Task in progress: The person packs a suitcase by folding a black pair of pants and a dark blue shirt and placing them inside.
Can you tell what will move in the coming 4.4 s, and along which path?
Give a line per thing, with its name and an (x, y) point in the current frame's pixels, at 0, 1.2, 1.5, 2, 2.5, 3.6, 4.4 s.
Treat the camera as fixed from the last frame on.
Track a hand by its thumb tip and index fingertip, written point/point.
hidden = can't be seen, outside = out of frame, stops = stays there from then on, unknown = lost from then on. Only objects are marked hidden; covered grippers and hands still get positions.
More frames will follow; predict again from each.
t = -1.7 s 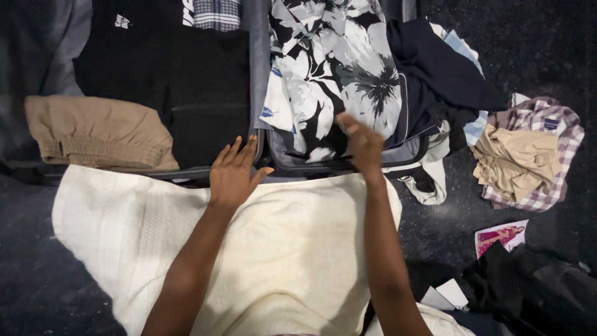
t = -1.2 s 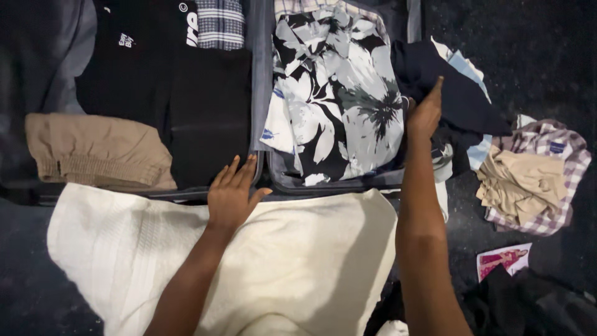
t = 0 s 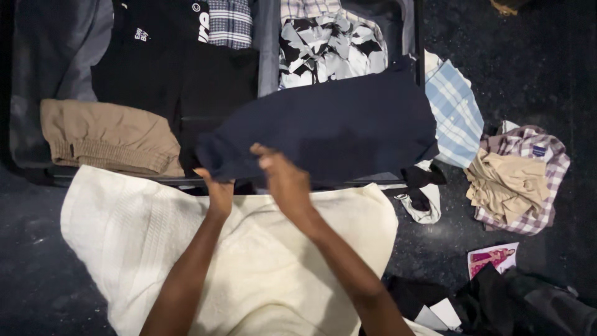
dark blue shirt with white piping: (322, 126) (301, 127) (309, 128) (297, 128) (289, 138) (287, 140) (295, 155)
left hand: (201, 169)/(220, 146) (195, 150)/(187, 138) (196, 151)/(186, 136) (235, 159)/(216, 134) (257, 171)/(265, 160) (249, 171)/(253, 166) (216, 174)/(223, 169)
right hand: (269, 158)/(265, 150) (443, 135)/(437, 130) (387, 123)/(393, 121) (311, 164)/(311, 145) (269, 208)/(275, 204) (345, 164)/(348, 161) (387, 164)/(404, 161)

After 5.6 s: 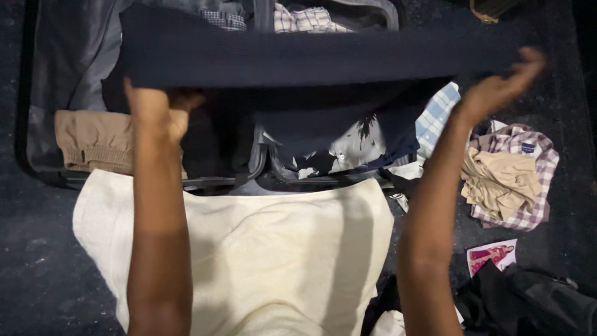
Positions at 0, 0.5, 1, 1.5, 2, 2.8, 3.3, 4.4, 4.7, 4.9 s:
dark blue shirt with white piping: (312, 75) (277, 132) (258, 163) (245, 169) (249, 174) (245, 173) stops
left hand: (147, 54)/(155, 48) (141, 172)/(140, 133) (98, 228)/(132, 199) (238, 257)/(236, 206) (231, 247)/(239, 226) (267, 214)/(265, 184) (250, 196)/(240, 167) (188, 166)/(158, 162) (198, 150)/(177, 143) (204, 156)/(187, 144)
right hand: (498, 75)/(521, 51) (405, 181)/(414, 165) (403, 216)/(398, 206) (399, 222)/(396, 205) (413, 233)/(410, 229) (340, 187)/(340, 173) (374, 190)/(388, 184) (222, 169)/(230, 160) (214, 160)/(230, 135) (207, 162)/(212, 143)

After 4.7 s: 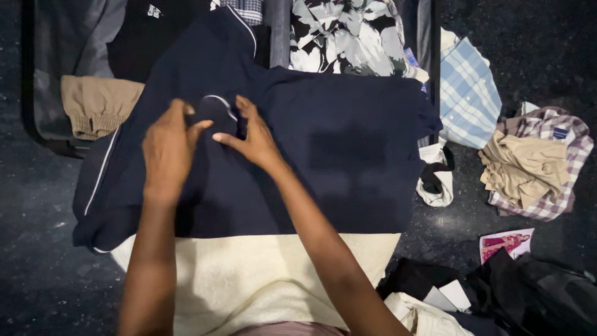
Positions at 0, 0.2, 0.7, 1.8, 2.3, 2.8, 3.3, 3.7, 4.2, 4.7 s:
left hand: (205, 122)/(182, 113) (212, 130)/(194, 117) (191, 189)/(143, 154) (155, 162)/(136, 164) (200, 186)/(195, 165) (212, 191)/(193, 159) (285, 216)/(284, 179) (294, 229)/(296, 187) (294, 225)/(298, 188) (298, 229)/(297, 187)
right hand: (222, 133)/(240, 105) (215, 135)/(220, 113) (223, 121)/(228, 117) (248, 184)/(230, 173) (235, 202)/(234, 164) (297, 186)/(311, 150) (375, 170)/(396, 159) (413, 176)/(410, 177) (427, 177)/(443, 186) (369, 171)/(401, 158)

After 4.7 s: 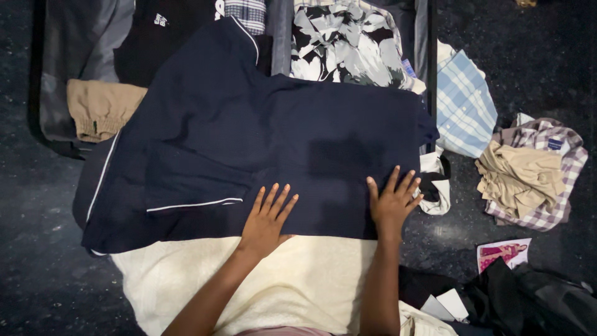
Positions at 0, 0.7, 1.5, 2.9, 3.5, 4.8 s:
dark blue shirt with white piping: (256, 154) (254, 156) (251, 158) (257, 184) (257, 180) (256, 179)
left hand: (297, 236)/(296, 194) (242, 95)/(231, 83) (192, 81)/(170, 65) (185, 145)/(169, 125) (177, 136)/(177, 125) (184, 124)/(162, 112)
right hand: (367, 179)/(399, 166) (347, 111)/(368, 87) (377, 121)/(381, 112) (425, 174)/(422, 157) (365, 135)/(371, 130) (234, 213)/(234, 197)

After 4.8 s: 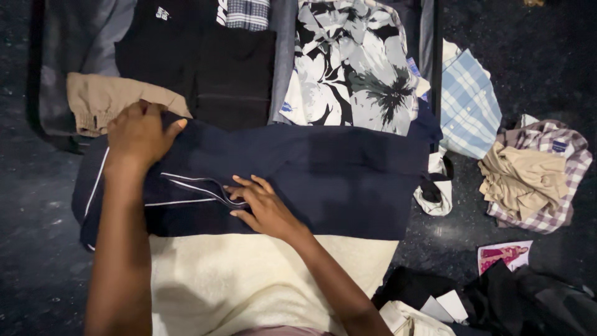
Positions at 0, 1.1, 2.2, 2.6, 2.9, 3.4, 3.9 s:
left hand: (185, 122)/(163, 109) (188, 148)/(179, 133) (182, 166)/(143, 123) (252, 202)/(231, 157) (252, 200)/(231, 157) (274, 170)/(282, 148) (266, 172)/(277, 158)
right hand: (234, 214)/(234, 198) (237, 199)/(237, 189) (241, 168)/(245, 148) (255, 191)/(271, 152) (336, 173)/(346, 150) (338, 165)/(350, 152) (378, 159)/(380, 151)

